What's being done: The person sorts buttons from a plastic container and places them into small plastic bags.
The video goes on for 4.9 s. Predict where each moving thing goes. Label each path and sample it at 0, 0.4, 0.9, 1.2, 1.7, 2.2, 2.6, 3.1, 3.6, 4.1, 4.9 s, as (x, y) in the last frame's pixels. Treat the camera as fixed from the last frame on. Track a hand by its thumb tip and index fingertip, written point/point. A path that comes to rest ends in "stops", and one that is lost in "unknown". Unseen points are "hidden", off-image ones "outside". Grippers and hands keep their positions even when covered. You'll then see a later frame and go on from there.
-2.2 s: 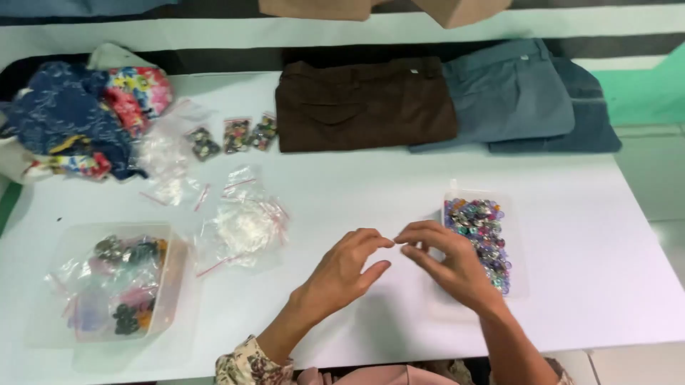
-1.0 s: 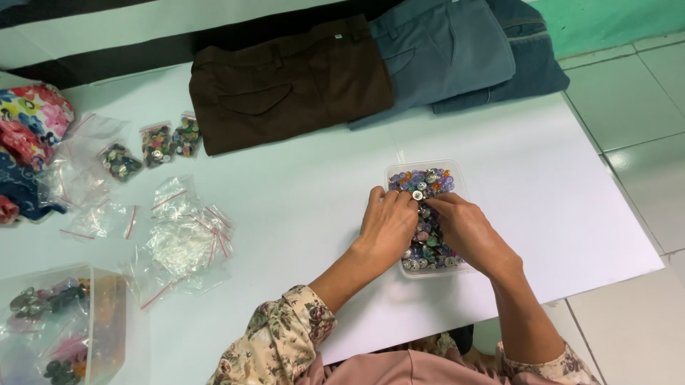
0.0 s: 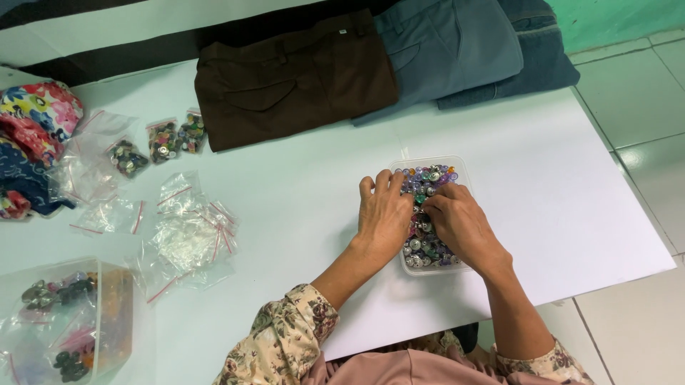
silver metal button: hidden hidden hidden hidden hidden (333, 218) (298, 227) stops
left hand: (401, 216)/(404, 209) (414, 219)/(410, 214) (418, 214)/(416, 212) (408, 216)/(407, 216) (393, 221)/(393, 219) (326, 222)/(324, 220) (294, 230)/(292, 227) (336, 226)/(336, 218) (415, 249)/(406, 237) (406, 222)/(401, 218) (417, 219)/(415, 208)
right hand: (430, 210)/(426, 209) (430, 209)/(426, 208) (437, 208)/(434, 205) (420, 209)/(417, 206) (421, 237)/(417, 226) (348, 229)/(336, 214) (304, 234)/(290, 217) (391, 229)/(381, 214) (439, 238)/(436, 221) (423, 213)/(420, 211) (438, 208)/(437, 210)

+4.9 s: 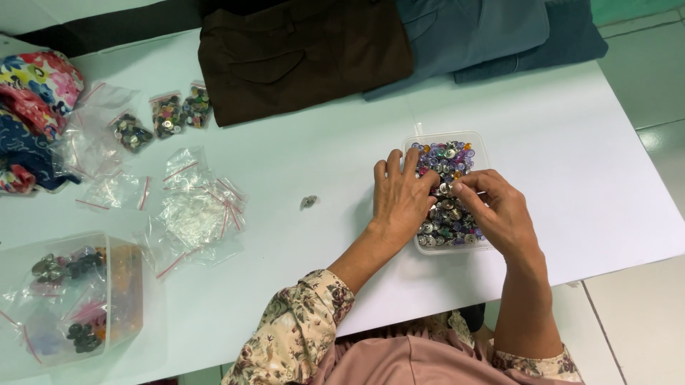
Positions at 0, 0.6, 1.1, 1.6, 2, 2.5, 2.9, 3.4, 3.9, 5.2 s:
left hand: (432, 198)/(431, 186) (428, 194)/(422, 193) (440, 189)/(442, 188) (446, 186)/(448, 183) (433, 194)/(427, 189) (313, 230)/(308, 229) (301, 226)/(298, 219) (395, 226)/(395, 219) (420, 221)/(421, 217) (438, 197)/(437, 188)
right hand: (456, 186)/(454, 188) (458, 189)/(456, 185) (472, 191)/(470, 188) (472, 192)/(471, 188) (464, 192)/(464, 188) (333, 222)/(331, 219) (329, 220)/(326, 214) (441, 236)/(433, 219) (457, 214)/(458, 205) (459, 190)/(462, 186)

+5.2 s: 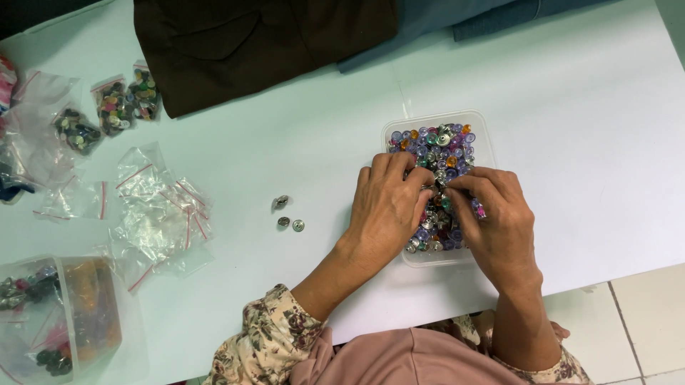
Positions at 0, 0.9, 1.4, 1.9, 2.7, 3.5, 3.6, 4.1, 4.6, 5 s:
silver metal button: hidden (392, 223) (306, 245) stops
left hand: (426, 194)/(426, 184) (364, 236)/(362, 228) (286, 256)/(286, 246) (358, 254)/(360, 246) (418, 202)/(426, 187) (410, 187)/(425, 186) (410, 189)/(423, 194) (414, 198)/(421, 202) (423, 195)/(424, 194) (425, 195)/(427, 192)
right hand: (451, 188)/(454, 184) (391, 231)/(391, 223) (306, 248)/(300, 244) (396, 246)/(381, 236) (470, 192)/(442, 169) (466, 200)/(448, 190) (465, 210)/(453, 197) (448, 223)/(446, 206) (460, 214)/(452, 204) (455, 213)/(449, 206)

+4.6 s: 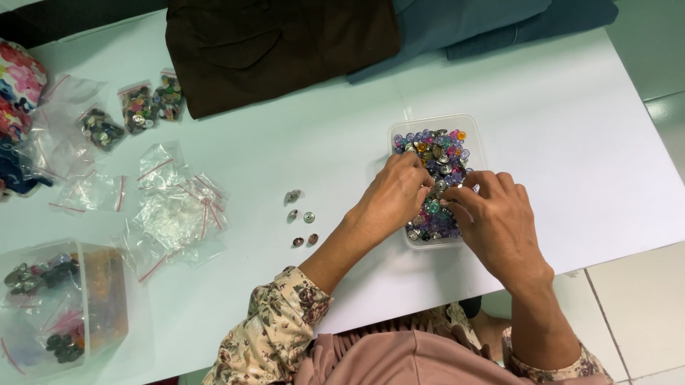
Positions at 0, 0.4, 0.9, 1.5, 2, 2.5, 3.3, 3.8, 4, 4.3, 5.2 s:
silver metal button: hidden hidden (349, 259) (311, 265) (285, 269) stops
silver metal button: hidden hidden (385, 229) (310, 260) stops
silver metal button: hidden hidden hidden hidden hidden hidden (310, 287) (274, 296) stops
small clear zip bag: hidden hidden hidden hidden hidden hidden hidden hidden hidden (222, 233) (228, 326)
left hand: (424, 188)/(425, 188) (426, 188)/(428, 185) (341, 258)/(352, 252) (299, 266)/(299, 249) (407, 226)/(407, 217) (403, 222)/(404, 217) (323, 285)/(316, 281) (266, 285)/(254, 274) (207, 286)/(204, 279) (201, 292)/(199, 287) (221, 304)/(240, 281)
right hand: (457, 205)/(450, 196) (452, 206)/(448, 199) (391, 234)/(388, 224) (328, 267)/(325, 262) (445, 201)/(438, 192) (436, 202)/(431, 196) (354, 277)/(351, 272) (291, 274)/(281, 265) (247, 269)/(238, 260) (236, 250)/(239, 248) (265, 343)/(258, 337)

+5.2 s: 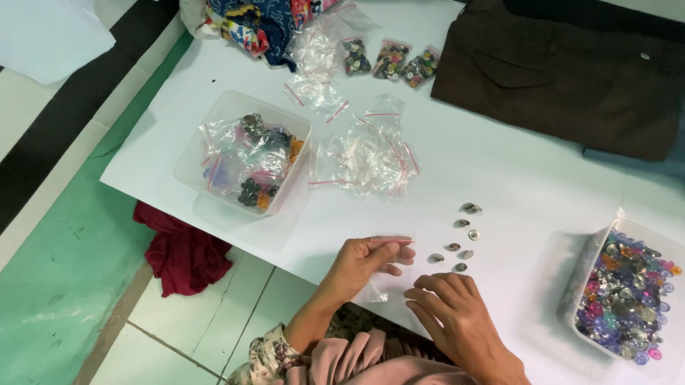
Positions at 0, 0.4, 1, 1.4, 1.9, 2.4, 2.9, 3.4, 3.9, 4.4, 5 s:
silver metal button: (453, 247) (453, 247) (453, 247) (453, 247) (453, 247) (453, 247) (453, 247) (453, 247) (453, 247) (453, 247) (437, 263)
silver metal button: (466, 255) (466, 255) (466, 255) (466, 255) (466, 255) (466, 255) (466, 255) (458, 272) (447, 295) hidden hidden
silver metal button: (460, 267) (460, 267) (460, 267) (460, 267) (460, 267) (460, 267) (460, 267) (458, 270) (445, 295) hidden hidden
silver metal button: (440, 273) (440, 273) (440, 273) (440, 273) (421, 280) hidden hidden hidden hidden hidden hidden
small clear zip bag: (383, 267) (414, 282) (429, 315) (425, 319) (390, 291) (394, 292) (407, 296) (405, 295) (411, 296) (391, 272) (395, 260)
left hand: (397, 248)/(412, 241) (436, 288)/(436, 279) (442, 347)/(453, 291) (432, 349)/(446, 313) (406, 319)/(408, 279) (408, 320)/(413, 280) (419, 329)/(425, 286) (419, 327)/(424, 285) (423, 328)/(430, 284) (406, 301)/(405, 254) (409, 287)/(409, 244)
right hand: (411, 303)/(408, 294) (445, 294)/(445, 277) (444, 329)/(440, 322) (448, 344)/(439, 328) (421, 282)/(422, 271) (433, 295)/(431, 284) (458, 299)/(458, 281) (456, 281)/(457, 267) (438, 305)/(440, 285) (445, 259)/(455, 241) (439, 264)/(436, 256)

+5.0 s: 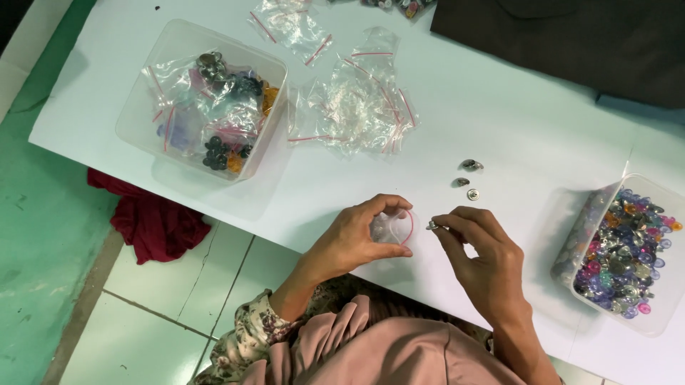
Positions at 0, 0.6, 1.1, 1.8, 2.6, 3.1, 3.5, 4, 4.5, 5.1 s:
silver metal button: (471, 166) (471, 166) (471, 166) (471, 166) (484, 176) hidden hidden hidden hidden hidden
small clear zip bag: (392, 227) (396, 212) (393, 212) (414, 211) (428, 182) (460, 166) (474, 175) (479, 162) (477, 178) (477, 182)
left hand: (408, 256)/(407, 208) (415, 242)/(413, 192) (414, 241)/(412, 193) (432, 242)/(430, 194) (445, 213)/(446, 166) (472, 161)/(486, 140) (468, 184)/(480, 162) (472, 177)/(474, 166) (471, 174)/(470, 163) (470, 195)/(463, 190)
right hand: (440, 230)/(437, 221) (466, 196)/(472, 176) (448, 199)/(446, 189) (498, 181)/(499, 173) (476, 177)/(479, 166) (474, 180)/(481, 158) (467, 180)/(477, 179) (476, 174)/(473, 173) (475, 178)/(475, 175) (480, 174)/(474, 186)

